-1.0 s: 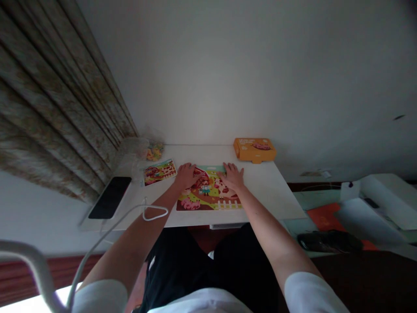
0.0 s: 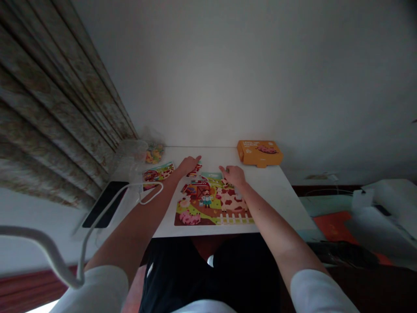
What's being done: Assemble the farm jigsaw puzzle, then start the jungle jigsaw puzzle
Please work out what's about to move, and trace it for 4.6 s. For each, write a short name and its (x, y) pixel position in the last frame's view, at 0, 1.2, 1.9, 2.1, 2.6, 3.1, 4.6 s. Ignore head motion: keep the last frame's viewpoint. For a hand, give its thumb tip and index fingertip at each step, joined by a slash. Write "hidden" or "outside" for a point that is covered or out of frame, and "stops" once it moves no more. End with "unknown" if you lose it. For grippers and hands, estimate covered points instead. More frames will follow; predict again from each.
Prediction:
left hand: (201, 158)/(195, 168) (208, 187)/(206, 178) (211, 180)/(205, 178) (210, 176)/(203, 178) (204, 179)/(205, 177) (209, 182)/(212, 177) (211, 185)/(206, 187)
right hand: (220, 166)/(226, 174) (214, 176)/(215, 169) (211, 164)/(214, 167) (215, 169)/(217, 170) (212, 184)/(219, 180) (216, 175)/(218, 181) (214, 183)/(219, 184)

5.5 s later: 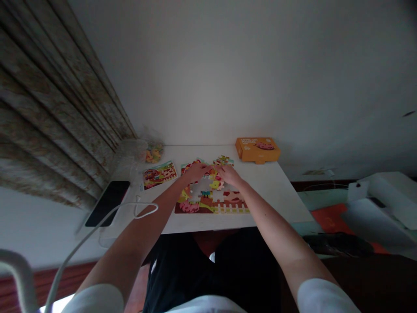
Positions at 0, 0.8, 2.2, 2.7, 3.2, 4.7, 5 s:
farm jigsaw puzzle pieces: (210, 193) (211, 191) (210, 203) (210, 169) (202, 169) (209, 169) (207, 169)
left hand: (214, 167)/(204, 175) (217, 169)/(213, 176) (196, 191)/(190, 191) (198, 166)/(193, 169) (199, 208)/(193, 202) (200, 172)/(196, 172) (211, 202)/(211, 192)
right hand: (214, 166)/(215, 175) (218, 153)/(217, 166) (220, 191)/(227, 192) (225, 183)/(229, 192) (215, 160)/(219, 161) (223, 199)/(230, 199) (226, 193)/(231, 201)

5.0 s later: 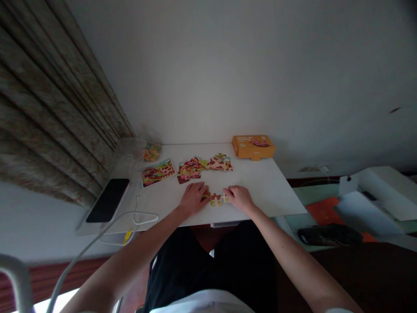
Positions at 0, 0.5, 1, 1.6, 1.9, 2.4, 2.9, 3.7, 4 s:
left hand: (209, 197)/(208, 187) (207, 182)/(204, 174) (201, 170)/(201, 174) (194, 179)/(190, 168) (194, 178)/(190, 167) (200, 166)/(195, 160) (201, 159)/(196, 162) (192, 145)/(189, 158) (193, 143)/(192, 156)
right hand: (223, 188)/(228, 196) (210, 157)/(213, 163) (221, 172)/(221, 177) (219, 165)/(220, 164) (216, 162)/(220, 158) (213, 161)/(215, 157) (208, 162)/(216, 163) (213, 152)/(210, 163) (212, 152)/(207, 161)

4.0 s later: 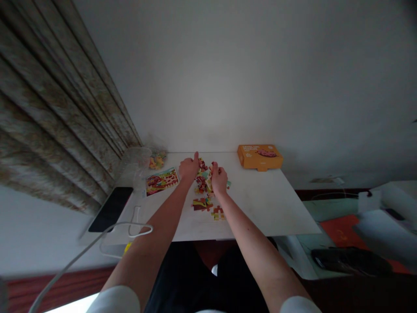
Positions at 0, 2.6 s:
farm jigsaw puzzle pieces: (205, 178) (209, 187)
left hand: (198, 153)/(196, 166) (158, 155)/(155, 159)
right hand: (216, 162)/(212, 171) (224, 170)/(225, 179)

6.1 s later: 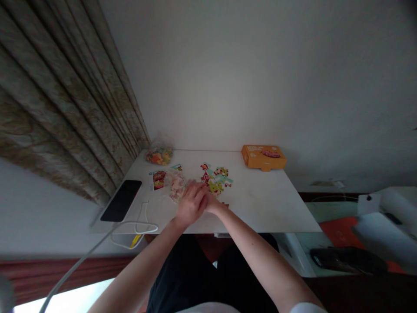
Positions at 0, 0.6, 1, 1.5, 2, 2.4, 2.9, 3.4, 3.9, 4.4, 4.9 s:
farm jigsaw puzzle pieces: (216, 181) (213, 185) (214, 187) (223, 191) (226, 190) (225, 185) (224, 186) (217, 190) stops
left hand: (204, 195)/(210, 188) (222, 206)/(221, 191) (225, 212)/(219, 195) (226, 197)/(220, 183) (223, 185)/(221, 179) (220, 179)/(218, 177) (215, 179)/(218, 177) (215, 200)/(215, 182) (215, 198)/(213, 186) stops
right hand: (188, 194)/(186, 191) (216, 176)/(216, 168) (206, 174)/(203, 167) (224, 183)/(221, 179) (230, 185)/(232, 183) (228, 178)/(234, 182) (235, 172)/(237, 179) (216, 184)/(222, 178) (213, 183)/(224, 179) (216, 181)/(225, 182) (218, 179)/(223, 181)

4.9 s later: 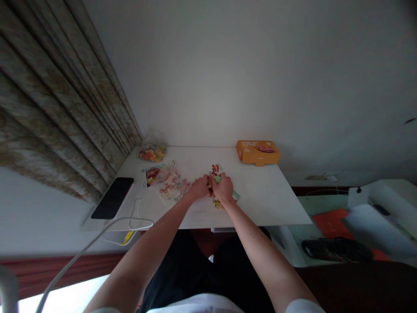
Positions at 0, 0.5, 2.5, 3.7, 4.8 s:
clear plastic bag: (173, 184) (173, 184) (169, 182) (165, 184) (164, 185)
farm jigsaw puzzle pieces: (210, 184) (212, 181) hidden (163, 187) (162, 189)
light green puzzle pieces: hidden hidden (227, 195) (227, 195) (230, 187)
left hand: (208, 195)/(209, 182) (215, 184)/(214, 174) (179, 193)/(181, 194) (174, 194)/(175, 194) unknown

